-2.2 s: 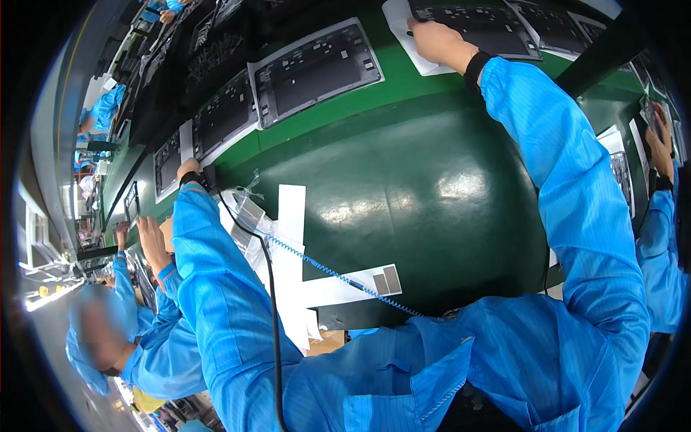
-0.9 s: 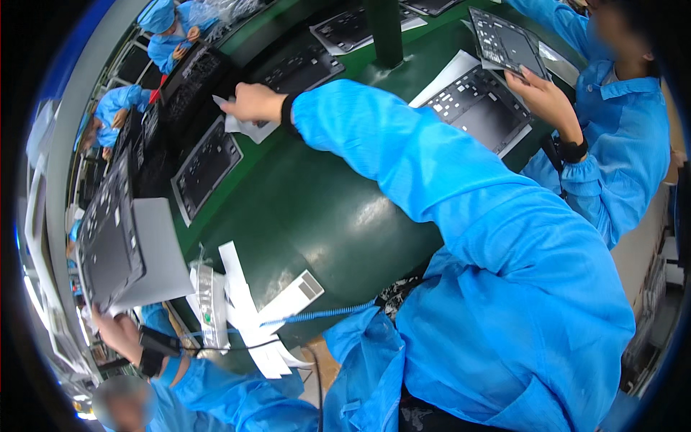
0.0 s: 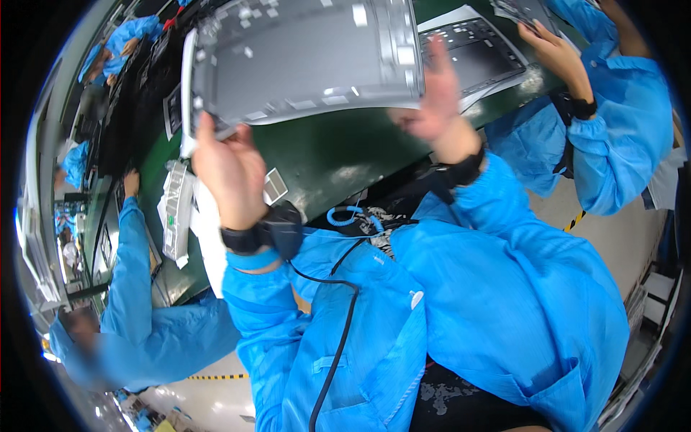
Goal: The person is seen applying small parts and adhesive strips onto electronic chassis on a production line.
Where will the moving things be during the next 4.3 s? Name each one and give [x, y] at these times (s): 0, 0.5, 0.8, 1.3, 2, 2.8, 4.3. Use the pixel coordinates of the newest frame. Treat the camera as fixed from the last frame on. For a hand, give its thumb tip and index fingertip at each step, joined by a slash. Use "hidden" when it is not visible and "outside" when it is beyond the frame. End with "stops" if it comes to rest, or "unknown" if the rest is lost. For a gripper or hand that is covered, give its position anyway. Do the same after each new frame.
dark gray tablet chassis: [302, 56] [334, 126] [327, 129] stops
white protective sheet: [297, 70] [332, 130] [327, 132] stops
black tweezers: [350, 104] [402, 79] [397, 74] [279, 161] [280, 162] [282, 154] [298, 131]
left hand: [201, 113]/[216, 106] [294, 188]/[310, 207] [260, 205]/[253, 198] [275, 197]/[256, 186] [277, 199]/[259, 188] [276, 199]/[257, 187] [287, 160]/[276, 145]
right hand: [434, 42]/[386, 51] [388, 88]/[407, 86] [367, 68]/[365, 75] [268, 163]/[275, 166] [268, 162]/[271, 163] [269, 154]/[272, 157] [288, 125]/[292, 133]

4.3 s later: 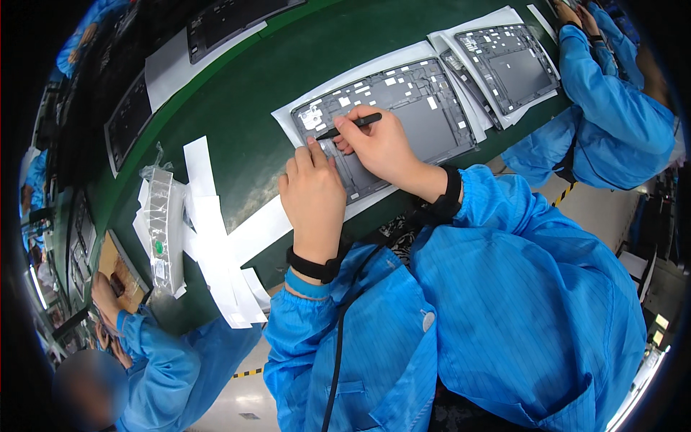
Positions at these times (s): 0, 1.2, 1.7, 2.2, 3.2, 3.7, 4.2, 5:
black tweezers: [350, 126] [324, 171] [325, 171] [378, 158] [385, 139] [326, 179] [332, 176] [498, 116]
right hand: [338, 119]/[339, 128] [314, 174]/[315, 173] [317, 175]/[318, 173] [368, 157]/[365, 149] [376, 137]/[378, 144] [315, 182]/[324, 180] [319, 180]/[327, 180] [490, 108]/[494, 94]

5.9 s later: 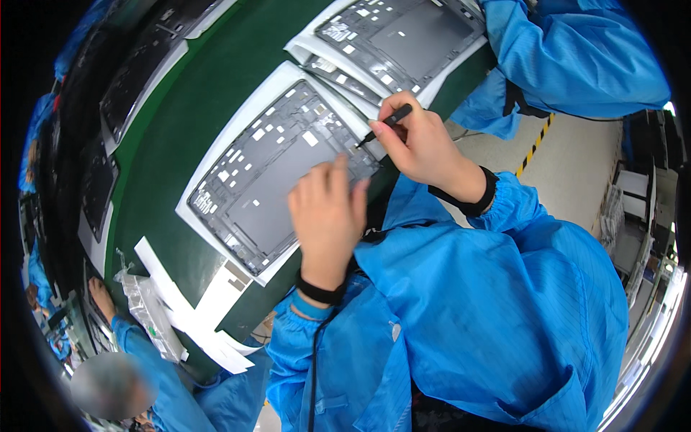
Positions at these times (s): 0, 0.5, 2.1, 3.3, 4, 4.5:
dark gray tablet chassis: [279, 176] [279, 176] [126, 313] [134, 347] [125, 346] [74, 166]
white protective sheet: [275, 174] [275, 174] [124, 322] [135, 351] [128, 351] [86, 248]
black tweezers: [384, 124] [435, 102] hidden hidden hidden hidden
dark gray tablet chassis: hidden [89, 219] [89, 219] [89, 219] [94, 224] [142, 83]
dark gray tablet chassis: hidden [111, 108] [130, 109] [167, 61] stops
white protective sheet: hidden [116, 116] [129, 119] [166, 68] stops
left hand: [356, 180]/[339, 162] [392, 168]/[362, 153] [128, 395]/[130, 385] [150, 424]/[151, 414] [141, 422]/[139, 412] [32, 249]/[40, 239]
right hand: [377, 128]/[386, 114] [429, 93]/[420, 95] [150, 119]/[144, 108] [114, 161]/[125, 158] [108, 183]/[112, 178] [123, 60]/[123, 58]

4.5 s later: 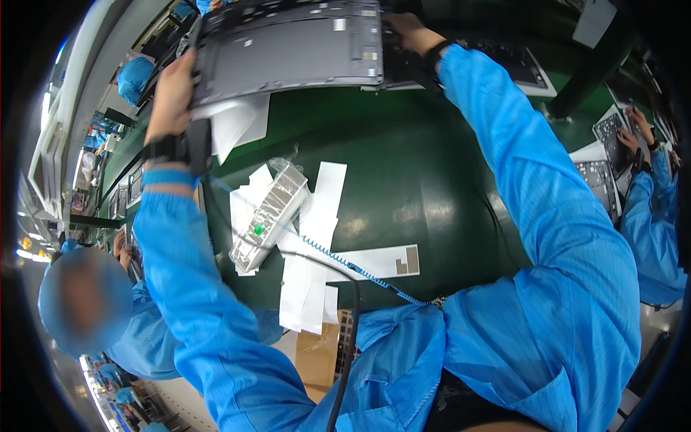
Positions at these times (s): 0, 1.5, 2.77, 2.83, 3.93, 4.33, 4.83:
dark gray tablet chassis: [289, 49] [278, 101] hidden hidden hidden hidden hidden
white protective sheet: [238, 117] [281, 107] hidden hidden hidden hidden hidden
dark gray tablet chassis: [408, 59] [408, 28] [472, 203] [466, 205] [468, 217] stops
white protective sheet: [255, 125] [215, 136] [466, 225] stops
left hand: [192, 50]/[204, 56] [217, 145]/[207, 151] [433, 283]/[434, 272] [408, 288]/[408, 275] [379, 263]/[356, 245] [382, 262]/[360, 243] unknown
right hand: [385, 21]/[386, 19] [491, 26]/[483, 30] [533, 197]/[525, 199] [525, 198]/[517, 200] [409, 232]/[408, 243] [392, 243]/[398, 246] [396, 240]/[394, 235]

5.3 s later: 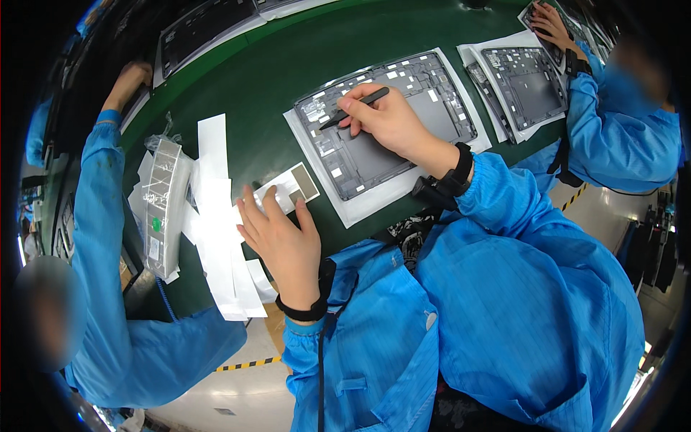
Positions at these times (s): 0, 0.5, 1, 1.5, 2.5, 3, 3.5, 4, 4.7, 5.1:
black tweezers: [354, 108] [350, 108] [375, 84] [323, 170] [340, 158] [370, 159] [370, 162] [387, 142] [378, 143] [316, 171]
left hand: [292, 202]/[269, 191] [325, 169]/[314, 157] [337, 160]/[312, 140] [299, 207]/[269, 193] [299, 206]/[270, 192] [311, 207]/[297, 195] [356, 197]/[337, 180] [352, 193]/[335, 178] [286, 225]/[268, 211] [294, 209]/[271, 192]
right hand: [342, 103]/[340, 107] [335, 105]/[338, 110] [356, 79]/[358, 96] [311, 172]/[316, 173] [331, 158]/[326, 156] [364, 159]/[363, 160] [363, 163]/[365, 165] [385, 132]/[383, 142] [372, 138]/[366, 142] [310, 175]/[311, 174]

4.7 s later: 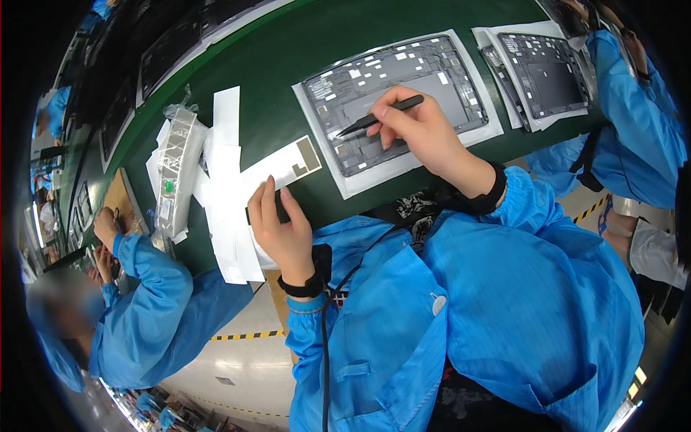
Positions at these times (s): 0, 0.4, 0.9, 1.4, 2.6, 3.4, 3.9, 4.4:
black tweezers: [379, 116] [319, 141] [323, 143] [326, 139] [499, 91] [495, 90] [526, 90] [494, 65]
left hand: [288, 192]/[271, 178] [299, 178]/[277, 160] [297, 175]/[278, 161] unknown
right hand: [372, 111]/[368, 115] [313, 145]/[315, 144] [316, 144]/[319, 145] [318, 142]/[320, 143] [498, 86]/[495, 70] [494, 90]/[497, 81] [526, 83]/[521, 81] [494, 73]/[496, 80]

